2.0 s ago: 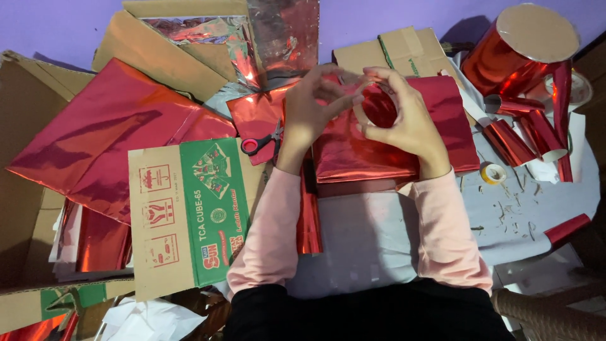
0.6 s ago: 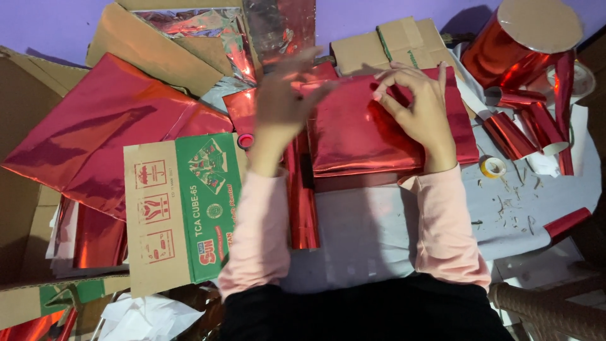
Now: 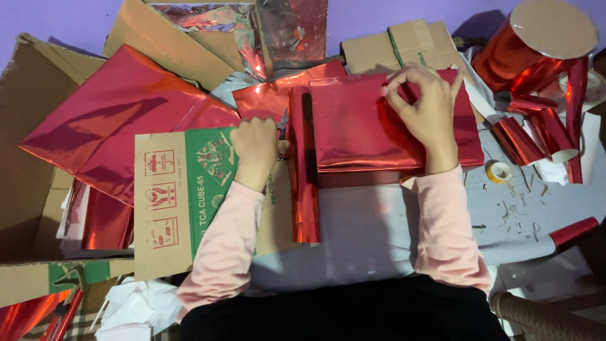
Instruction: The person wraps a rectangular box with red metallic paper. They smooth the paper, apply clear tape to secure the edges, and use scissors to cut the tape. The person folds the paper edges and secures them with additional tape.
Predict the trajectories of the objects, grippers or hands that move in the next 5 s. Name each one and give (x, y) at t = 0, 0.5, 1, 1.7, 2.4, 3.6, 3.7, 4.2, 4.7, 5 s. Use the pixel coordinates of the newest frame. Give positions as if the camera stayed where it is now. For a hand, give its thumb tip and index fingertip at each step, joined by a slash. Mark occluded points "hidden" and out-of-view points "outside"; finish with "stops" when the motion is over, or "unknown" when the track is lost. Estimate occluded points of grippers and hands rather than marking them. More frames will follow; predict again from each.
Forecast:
scissors with red and black handles: (281, 133) (263, 119) (358, 92) (363, 91) (372, 93) (276, 124) (274, 106) stops
large roll of clear tape: (401, 95) (404, 93) (409, 93) (412, 93) (410, 87) (391, 97) (390, 97) (394, 99) (401, 94) (415, 96)
left hand: (281, 147)/(268, 133) (245, 134)/(245, 124) (335, 116)/(349, 78) (340, 103)/(353, 81) (352, 98)/(356, 100) (285, 104)/(270, 84) (337, 88)/(322, 58) (384, 80)/(389, 76) (379, 64)/(368, 62) (369, 57)/(362, 56)
right hand: (384, 86)/(389, 93) (388, 87)/(390, 94) (386, 86)/(390, 92) (397, 74)/(400, 75) (400, 70)/(403, 75) (381, 85)/(389, 91) (381, 87)/(387, 93) (379, 89)/(388, 94) (380, 101)/(393, 91) (393, 106)/(394, 95)

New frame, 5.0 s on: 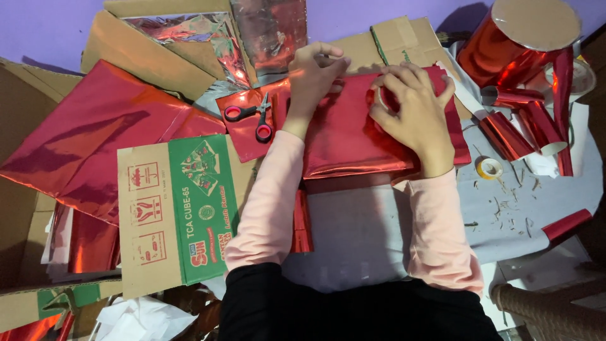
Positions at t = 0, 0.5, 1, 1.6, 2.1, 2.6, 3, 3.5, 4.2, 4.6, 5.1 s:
large roll of clear tape: (394, 97) (397, 92) (400, 90) (429, 81) (429, 81) (429, 81) (429, 81) (429, 81) (429, 81) (421, 86) (438, 96)
left hand: (348, 58)/(342, 57) (345, 59)/(338, 58) (337, 52)/(332, 48) (361, 65)/(354, 62) (364, 71)/(359, 71) (367, 68)/(360, 71) (369, 69)/(356, 69) (351, 74)/(351, 71) (333, 50)/(335, 37) (328, 112)/(326, 85) (385, 146)/(381, 93)
right hand: (375, 107)/(375, 95) (361, 103)/(366, 83) (363, 105)/(369, 79) (366, 106)/(361, 93) (368, 109)/(384, 95) (367, 108)/(377, 78) (367, 110)/(379, 79) (366, 107)/(374, 74) (388, 97)/(386, 68) (396, 103)/(430, 62) (416, 103)/(462, 65)

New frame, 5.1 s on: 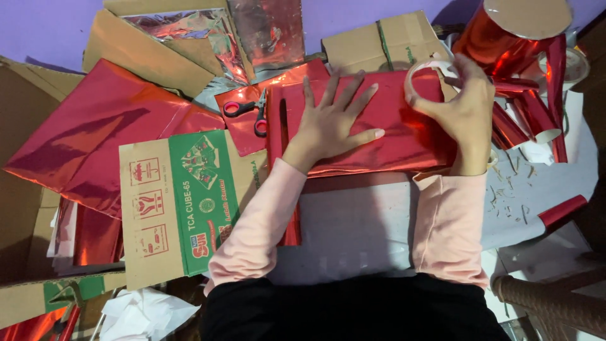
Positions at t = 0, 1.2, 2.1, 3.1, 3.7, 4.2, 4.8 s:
large roll of clear tape: (430, 84) (364, 94) (356, 91) (350, 90) (350, 93) (363, 92) (366, 90)
left hand: (380, 137)/(376, 84) (357, 102)/(358, 88) (355, 100)/(357, 80) (358, 104)/(361, 90) (354, 96)/(356, 85) (357, 100)/(367, 95) (359, 101)/(369, 95)
right hand: (410, 93)/(455, 55) (383, 99)/(388, 91) (384, 97)/(382, 94) (376, 92)/(373, 92) (367, 101)/(367, 100) (375, 89)/(388, 104) (379, 84)/(387, 106)

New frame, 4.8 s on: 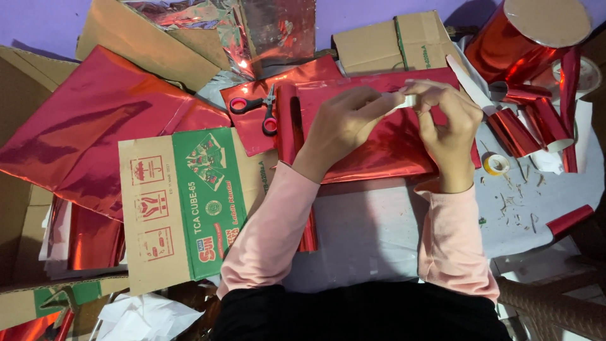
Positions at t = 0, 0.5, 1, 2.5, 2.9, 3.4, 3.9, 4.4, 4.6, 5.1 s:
large roll of clear tape: (405, 99) (407, 98) (388, 98) (386, 104) stops
left hand: (387, 107)/(399, 101) (382, 107)/(402, 106) (378, 96)/(388, 89) (372, 89)/(387, 94) stops
right hand: (410, 90)/(417, 113) (415, 88)/(422, 113) (401, 101)/(393, 105) (385, 111)/(393, 110) (386, 113)/(396, 107) (388, 110)/(396, 107) (386, 112)/(394, 108) (386, 111)/(391, 110) stops

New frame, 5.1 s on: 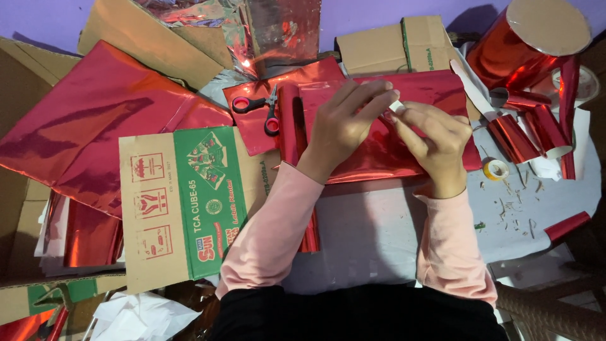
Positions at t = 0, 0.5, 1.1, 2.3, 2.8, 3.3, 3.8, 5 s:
large roll of clear tape: (394, 106) (394, 107) (395, 108) (397, 111) (396, 111) (398, 112) (402, 101) (404, 89)
left hand: (379, 92)/(396, 97) (380, 93)/(395, 99) (383, 93)/(395, 99) (389, 99)/(396, 100) (387, 96)/(396, 101) (383, 95)/(397, 100) (393, 107)/(405, 91) (396, 104)/(394, 97)
right hand: (392, 116)/(397, 116) (390, 115)/(397, 115) (391, 116)/(399, 120) (390, 118)/(400, 114) (390, 118)/(401, 113) (390, 116)/(405, 109) (397, 111)/(416, 107) (392, 122)/(419, 99)

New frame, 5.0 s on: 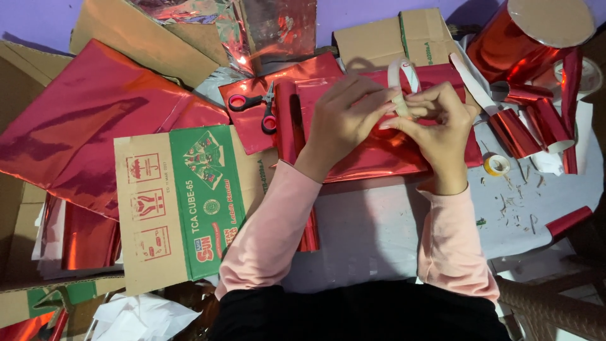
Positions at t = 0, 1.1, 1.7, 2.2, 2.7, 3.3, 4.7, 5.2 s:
large roll of clear tape: (402, 85) (404, 86) (399, 84) (402, 80) (408, 74) (406, 77) (396, 81) (395, 83)
left hand: (394, 101)/(391, 94) (391, 102)/(391, 88) (392, 103)/(393, 104) (403, 119)/(400, 117) (373, 106)/(367, 108) (391, 109)/(400, 99) (390, 106)/(394, 102) (383, 96)/(383, 94)
right hand: (391, 120)/(418, 95) (386, 123)/(417, 104) (386, 121)/(414, 100) (393, 117)/(399, 99) (392, 106)/(424, 87) (398, 111)/(423, 97) (397, 115)/(420, 102) (387, 117)/(411, 107)

